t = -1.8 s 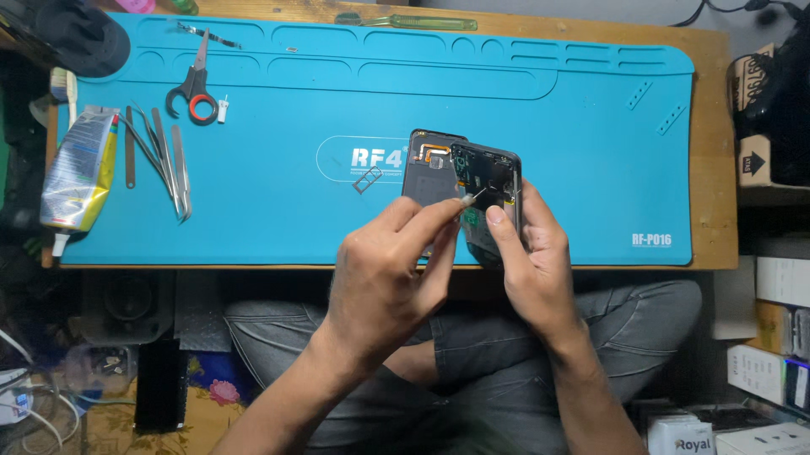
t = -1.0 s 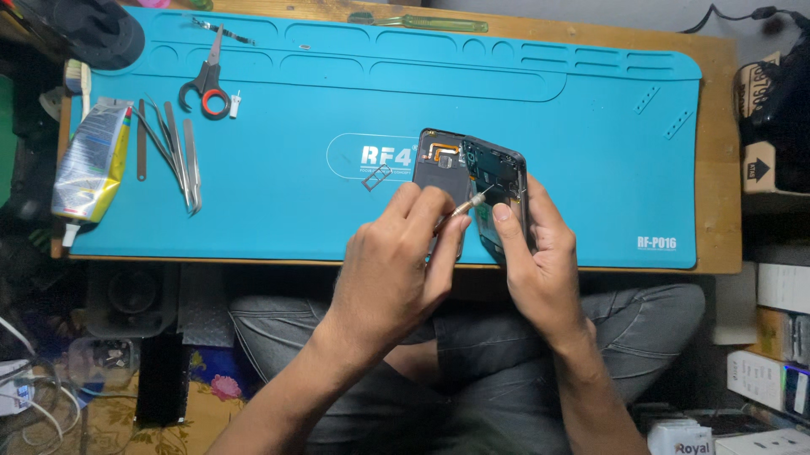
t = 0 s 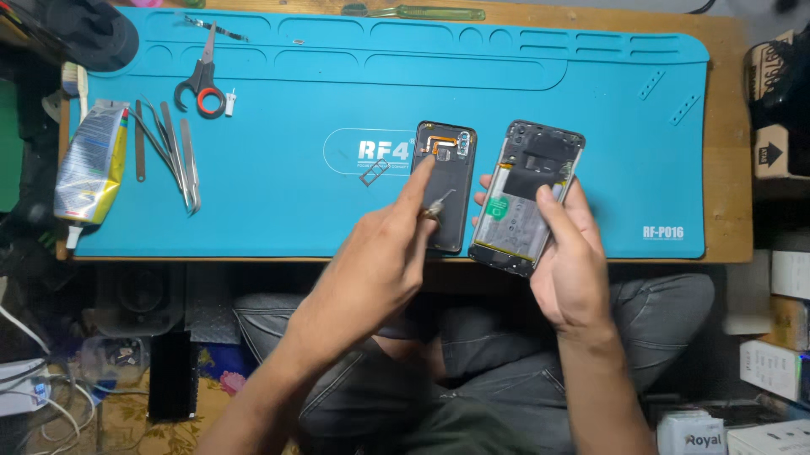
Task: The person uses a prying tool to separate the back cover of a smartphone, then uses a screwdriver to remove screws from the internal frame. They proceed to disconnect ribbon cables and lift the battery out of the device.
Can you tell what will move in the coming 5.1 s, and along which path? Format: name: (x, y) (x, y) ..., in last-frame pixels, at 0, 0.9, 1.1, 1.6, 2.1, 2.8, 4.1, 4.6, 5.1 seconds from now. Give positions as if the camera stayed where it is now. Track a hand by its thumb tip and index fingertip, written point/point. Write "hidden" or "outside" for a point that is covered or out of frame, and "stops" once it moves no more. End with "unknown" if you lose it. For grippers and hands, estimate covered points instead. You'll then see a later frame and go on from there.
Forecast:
opened smartphone body: (526, 198) (512, 214) (511, 215) (502, 207) (501, 203) (499, 199) (527, 218) (498, 227) (512, 217)
small metal screwdriver: (432, 212) (459, 212) (452, 215) (446, 206) (440, 204) (440, 198) (404, 186) (499, 208) (507, 202)
black plastic motherboard cover: (540, 154) (519, 175) (520, 175) (503, 183) (500, 177) (498, 174) (539, 177) (501, 188) (508, 186)
silver phone battery with yellow edges: (516, 217) (503, 236) (502, 238) (494, 233) (493, 227) (491, 224) (520, 238) (498, 255) (507, 241)
left hand: (433, 228)/(432, 157) (448, 227)/(460, 210) (440, 228)/(454, 214) (438, 224)/(447, 209) (441, 220)/(427, 223) (437, 208)/(419, 230) (395, 214)/(411, 160) (488, 224)/(497, 204) (472, 219)/(498, 197)
right hand: (543, 188)/(527, 157) (512, 216)/(513, 176) (510, 217)/(509, 175) (499, 223)/(500, 192) (497, 216)/(500, 178) (495, 213)/(499, 175) (535, 214)/(526, 176) (509, 230)/(503, 182) (514, 227)/(512, 181)

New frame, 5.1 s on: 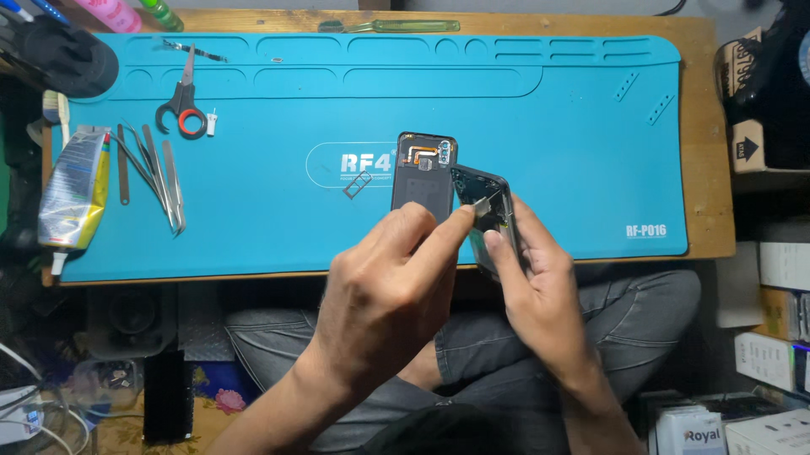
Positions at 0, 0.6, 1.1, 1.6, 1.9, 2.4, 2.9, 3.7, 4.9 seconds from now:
opened smartphone body: (489, 224) (484, 219) (483, 219) (480, 220) (498, 230) (487, 244) (471, 238) (472, 226) (486, 235)
small metal screwdriver: (476, 211) (455, 218) (445, 229) (453, 217) (396, 202) (353, 236) (446, 222) (431, 228) (419, 228)
black plastic motherboard cover: (483, 193) (480, 189) (477, 190) (476, 190) (506, 187) (492, 201) (470, 202) (466, 200) (488, 195)
silver phone battery with yellow edges: (485, 248) (482, 245) (482, 245) (477, 246) (491, 250) (482, 263) (470, 267) (470, 253) (480, 257)
left hand: (443, 230)/(467, 207) (460, 228)/(435, 252) (464, 239)/(446, 211) (452, 231)/(445, 229) (385, 231)/(393, 161) (405, 217)/(389, 221) (439, 237)/(448, 214) (431, 237)/(420, 254) (425, 244)/(417, 185)
right hand: (491, 234)/(488, 188) (487, 229)/(487, 180) (484, 230)/(483, 182) (482, 227)/(479, 180) (510, 222)/(499, 184) (500, 234)/(482, 198) (477, 237)/(476, 188) (472, 238)/(475, 185) (491, 230)/(492, 185)

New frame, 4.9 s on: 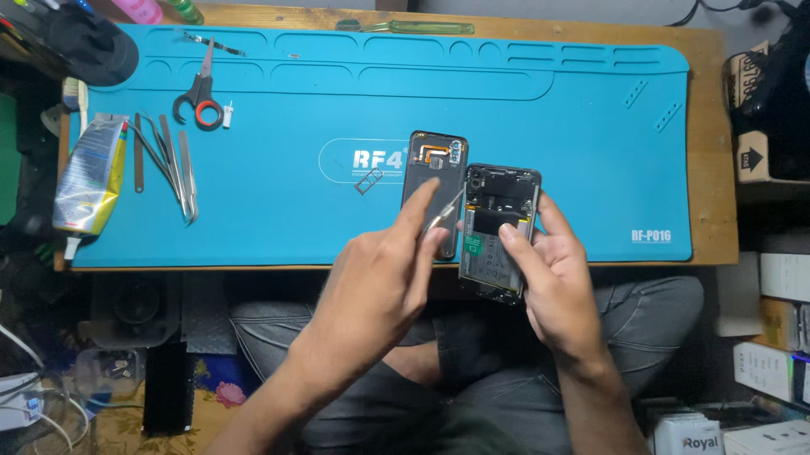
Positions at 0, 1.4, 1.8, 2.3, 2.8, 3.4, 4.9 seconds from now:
small metal screwdriver: (435, 222) (444, 220) (430, 230) (429, 226) (443, 215) (420, 203) (436, 212)
black plastic motherboard cover: (502, 193) (495, 204) (496, 204) (491, 200) (490, 203) (524, 189) (505, 202)
left hand: (441, 238)/(435, 181) (442, 230)/(451, 227) (459, 245)/(436, 189) (436, 228)/(430, 224) (439, 222)/(428, 243) (406, 230)/(430, 167) (434, 221)/(443, 213)
right hand: (504, 228)/(506, 184) (495, 238)/(498, 195) (500, 237)/(503, 188) (495, 236)/(499, 186) (495, 237)/(499, 188) (527, 217)/(515, 192) (500, 236)/(507, 195)

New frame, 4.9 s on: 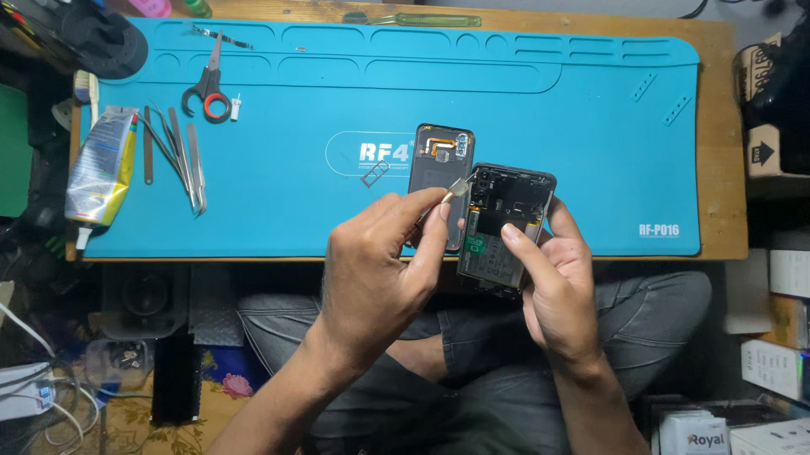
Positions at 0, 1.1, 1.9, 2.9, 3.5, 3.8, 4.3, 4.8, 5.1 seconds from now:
opened smartphone body: (505, 229) (505, 221) (503, 217) (519, 224) (504, 226) (503, 216) stops
small metal screwdriver: (443, 201) (425, 207) (426, 206) (382, 216) (443, 205) (442, 197) (432, 205) (437, 201) (425, 214)
black plastic motherboard cover: (511, 193) (498, 197) (497, 193) (535, 184) (512, 189) (502, 192) stops
silver phone battery with yellow edges: (496, 253) (502, 244) (500, 239) (509, 244) (495, 250) (496, 238) stops
left hand: (441, 210)/(449, 203) (431, 212)/(426, 202) (441, 214)/(428, 196) (432, 196)/(411, 203) (437, 215)/(447, 208) (432, 218)/(441, 200) (435, 217)/(423, 218) (435, 210)/(421, 229) (450, 217)/(427, 204)
right hand: (506, 227)/(513, 186) (502, 226)/(503, 189) (502, 224)/(505, 187) (529, 214)/(527, 181) (506, 223)/(514, 181) (501, 227)/(511, 191) stops

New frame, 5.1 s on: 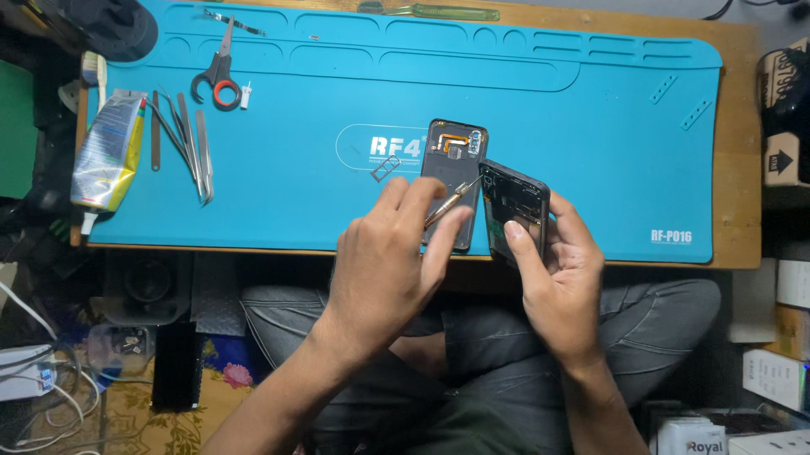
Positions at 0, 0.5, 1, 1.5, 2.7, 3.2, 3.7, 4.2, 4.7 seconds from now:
opened smartphone body: (515, 215) (525, 226) (526, 229) (482, 243) (510, 250) (485, 250) (477, 251) (472, 255) (471, 255)
small metal screwdriver: (439, 212) (418, 190) (399, 171) (330, 157) stops
black plastic motherboard cover: (515, 191) (538, 186) (531, 191) (480, 196) (455, 165) (443, 165) stops
silver phone battery with yellow edges: (506, 238) (515, 247) (518, 249) (480, 265) (508, 265) (486, 272) (477, 272) stops
left hand: (464, 217)/(441, 203) (442, 209)/(425, 207) (390, 197)/(404, 148) (472, 237)/(462, 183) (459, 202)/(464, 183) (488, 235)/(492, 219) (478, 237)/(478, 230) (474, 237)/(474, 235) (471, 236)/(470, 234)
right hand: (512, 225)/(522, 190) (535, 215)/(532, 181) (531, 222)/(544, 177) (487, 232)/(485, 184) (516, 245)/(513, 200) (491, 254)/(493, 196) (481, 258)/(480, 201) stops

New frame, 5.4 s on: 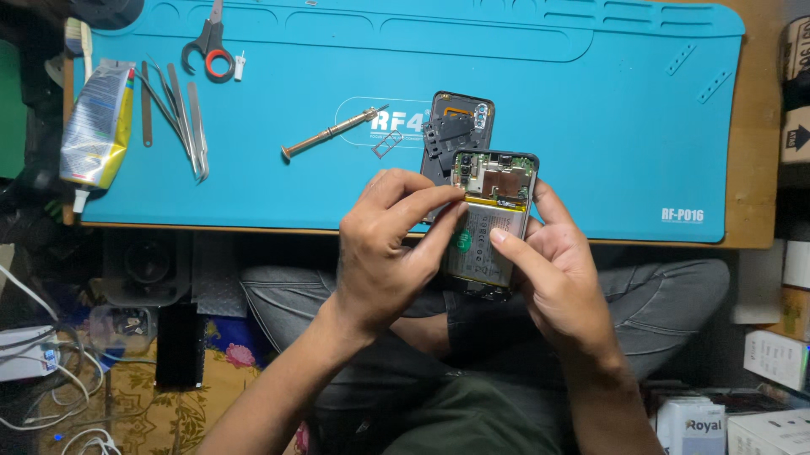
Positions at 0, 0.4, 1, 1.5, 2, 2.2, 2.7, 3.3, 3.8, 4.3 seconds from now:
opened smartphone body: (491, 224) (496, 217) (495, 211) (484, 267) (468, 228) (478, 269) (480, 257) (490, 260) (508, 225) (547, 142)
silver phone battery with yellow edges: (487, 241) (490, 234) (485, 229) (472, 258) (464, 222) (473, 252) (476, 233) (461, 238) (425, 198) (412, 199)
left hand: (461, 202)/(461, 191) (456, 218)/(442, 173) (446, 229)/(453, 217) (452, 213)/(463, 210) (490, 255)/(454, 265) (496, 292)/(455, 303) (492, 240)/(464, 267) (471, 254)/(448, 275) (430, 182)/(422, 186) (421, 204)/(405, 178)
right hand: (494, 230)/(498, 172) (503, 223)/(508, 167) (495, 225)/(511, 165) (608, 214)/(451, 231) (466, 276)/(478, 187) (461, 322)/(464, 207) (478, 273)/(443, 195) (480, 291)/(435, 199) (528, 209)/(474, 202) (535, 137)/(567, 90)

